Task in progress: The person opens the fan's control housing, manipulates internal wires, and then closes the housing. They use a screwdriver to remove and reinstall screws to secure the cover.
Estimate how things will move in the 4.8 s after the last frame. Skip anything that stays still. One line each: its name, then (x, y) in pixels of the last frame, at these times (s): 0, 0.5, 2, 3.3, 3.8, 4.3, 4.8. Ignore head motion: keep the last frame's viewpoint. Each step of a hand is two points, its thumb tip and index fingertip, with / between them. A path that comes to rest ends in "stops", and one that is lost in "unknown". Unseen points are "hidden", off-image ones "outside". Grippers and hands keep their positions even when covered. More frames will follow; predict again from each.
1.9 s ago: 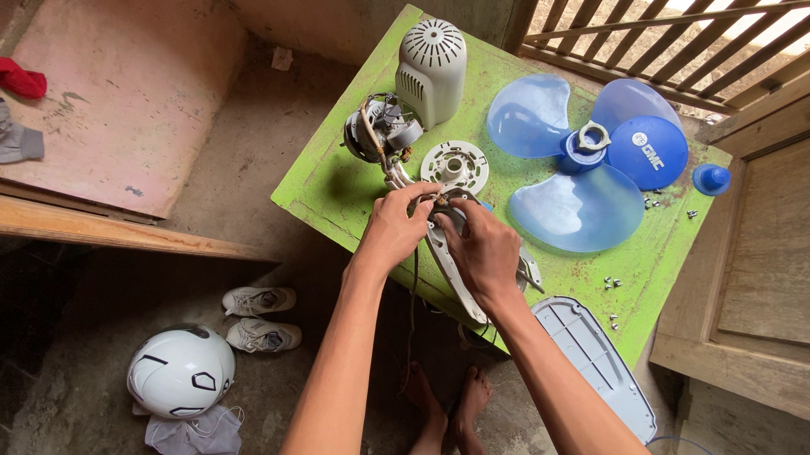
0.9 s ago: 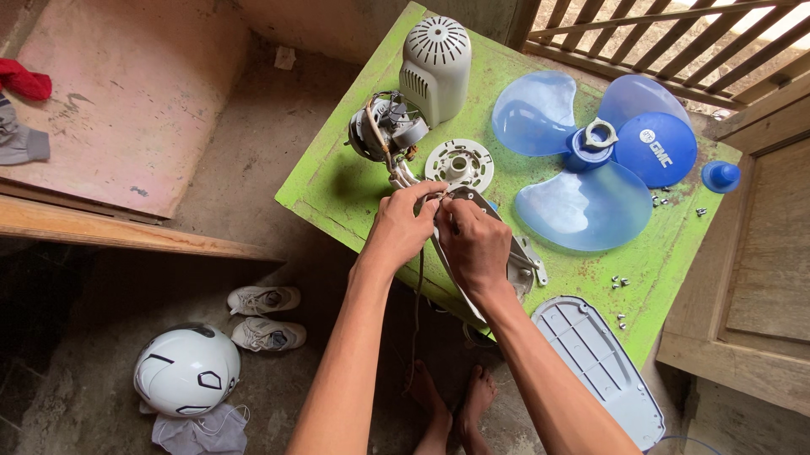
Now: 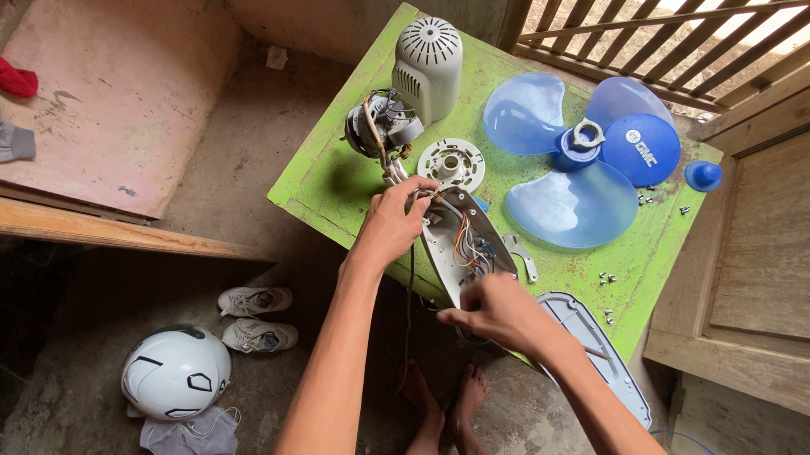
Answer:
right hand: (452, 315)/(465, 316) (469, 206)/(472, 184) (630, 409)/(654, 420) (485, 326)/(487, 329) (482, 325)/(488, 325) (474, 327)/(480, 326) (491, 329)/(496, 330)

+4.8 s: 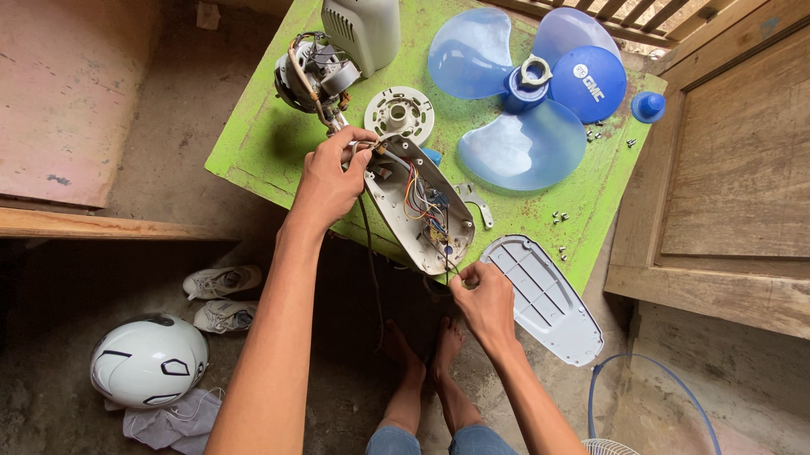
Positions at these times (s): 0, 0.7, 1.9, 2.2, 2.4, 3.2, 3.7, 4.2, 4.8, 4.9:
black and yellow screwdriver: hidden hidden (476, 343) (490, 357) hidden hidden hidden hidden hidden hidden
thin black pull cord: (453, 267) (464, 244) (445, 266) (460, 259) (472, 251) (465, 245) (475, 240) (444, 272) stops
right hand: (458, 278)/(463, 279) (474, 247)/(476, 245) (441, 280)/(441, 285) (462, 276)/(462, 279) (473, 261)/(477, 265) (466, 244)/(477, 247) (469, 249)/(475, 244) (448, 276)/(449, 255) (425, 283)/(435, 280) (426, 283)/(434, 280)

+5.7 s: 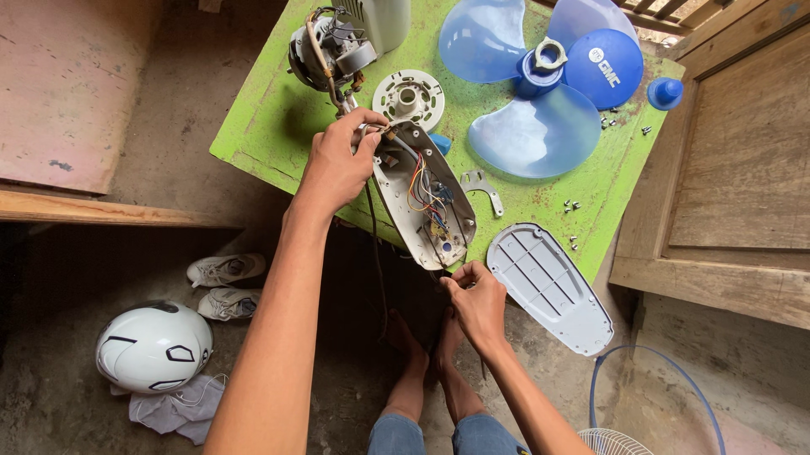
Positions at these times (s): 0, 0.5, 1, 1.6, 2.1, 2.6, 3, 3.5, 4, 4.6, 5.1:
white fan control housing with motor: (420, 191) (418, 190) (421, 189) (419, 191) (395, 165) (385, 160) (382, 179) (383, 188) stops
grey oval cover plate: (549, 288) (549, 288) (570, 279) (469, 235) (416, 207) (411, 197) (422, 193) (411, 188) stops
black and yellow screwdriver: (482, 363) (627, 417) (626, 383) (504, 286) (498, 255) (494, 227) hidden hidden hidden (501, 241) (501, 252)
thin black pull cord: (447, 269) (465, 253) stops
right hand: (445, 276)/(456, 279) (596, 324)/(612, 329) (630, 308)/(631, 328) (472, 182)/(496, 188) (381, 197)/(409, 145) (388, 208)/(426, 130) (390, 188)/(434, 116) (382, 182)/(428, 121) stops

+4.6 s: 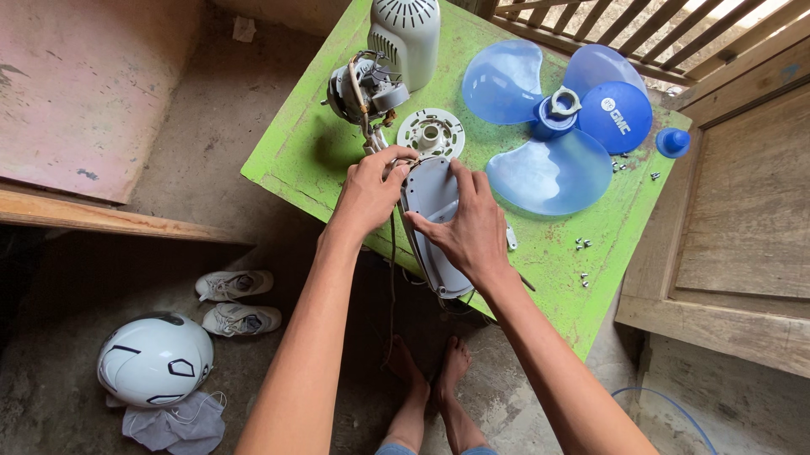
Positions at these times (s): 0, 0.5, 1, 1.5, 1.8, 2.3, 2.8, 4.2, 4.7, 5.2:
white fan control housing with motor: (410, 220) (410, 222) (409, 221) (412, 216) (411, 218) (417, 214) (428, 213) (439, 211) (431, 211) (429, 211)
grey oval cover plate: (439, 226) (439, 226) (440, 228) (442, 224) (442, 228) (450, 220) (448, 221) (459, 221) (454, 220) (453, 220)
black and yellow screwdriver: (523, 279) (522, 290) (519, 278) (519, 272) (518, 279) hidden hidden hidden (541, 332) (528, 310)
small silver screw: (583, 276) (583, 276) (583, 276) (583, 276) (583, 276) (583, 276) (583, 276) (604, 275) (504, 248) (500, 246)
right hand: (410, 217)/(454, 160) (410, 220)/(457, 159) (411, 222)/(455, 161) (412, 220)/(455, 160) (411, 221)/(458, 164) (492, 219)/(498, 213) (494, 255)/(502, 234) (605, 266)/(609, 272) (503, 250)/(509, 253) (504, 252)/(504, 250)

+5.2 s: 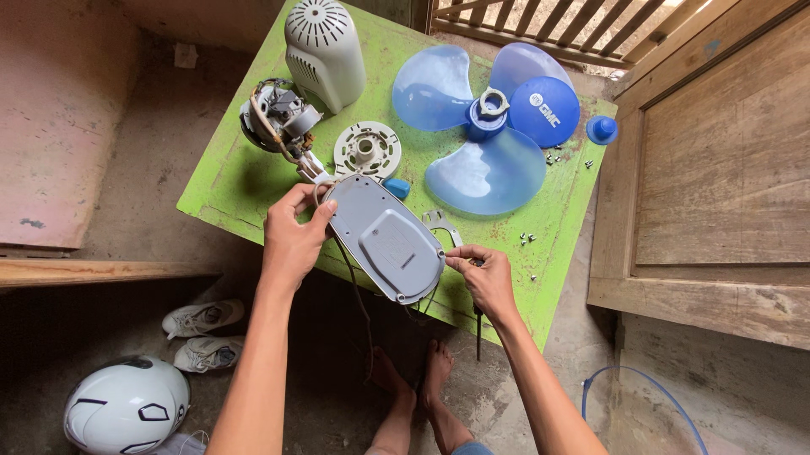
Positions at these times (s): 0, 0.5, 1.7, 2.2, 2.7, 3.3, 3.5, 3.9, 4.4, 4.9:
black and yellow screwdriver: (478, 312) (479, 305) (487, 304) (543, 295) (534, 286) (517, 277) (516, 274) (518, 282) stops
right hand: (448, 259)/(448, 256) (451, 255)/(471, 242) (468, 246)/(471, 237) (583, 283)/(591, 272) (564, 289)/(573, 284) (543, 277)/(553, 273) (542, 275)/(553, 272) (545, 286)/(556, 282) stops

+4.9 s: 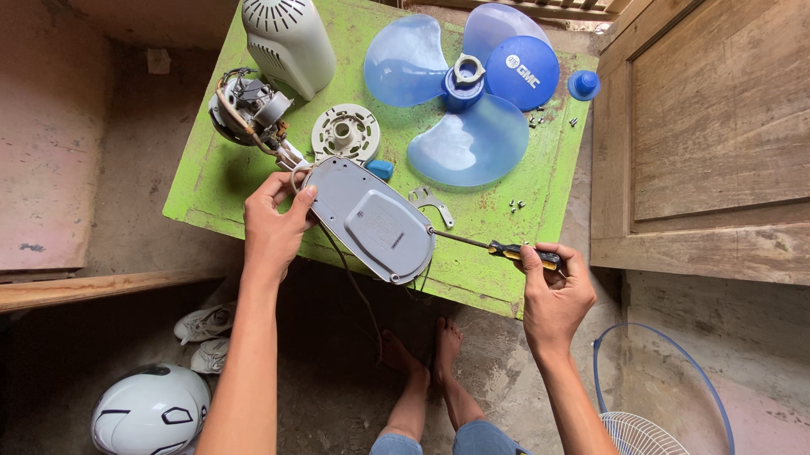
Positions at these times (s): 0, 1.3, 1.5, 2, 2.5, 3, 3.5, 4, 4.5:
black and yellow screwdriver: (500, 249) (503, 254) (501, 254) (495, 256) (492, 251) (493, 242) stops
right hand: (526, 250)/(538, 245) (538, 254)/(542, 256) (536, 254)/(541, 256) (509, 264)/(523, 245) (505, 256)/(522, 261) (505, 247)/(534, 256) (498, 247)/(528, 254) (492, 247)/(519, 240) (492, 251)/(511, 233)

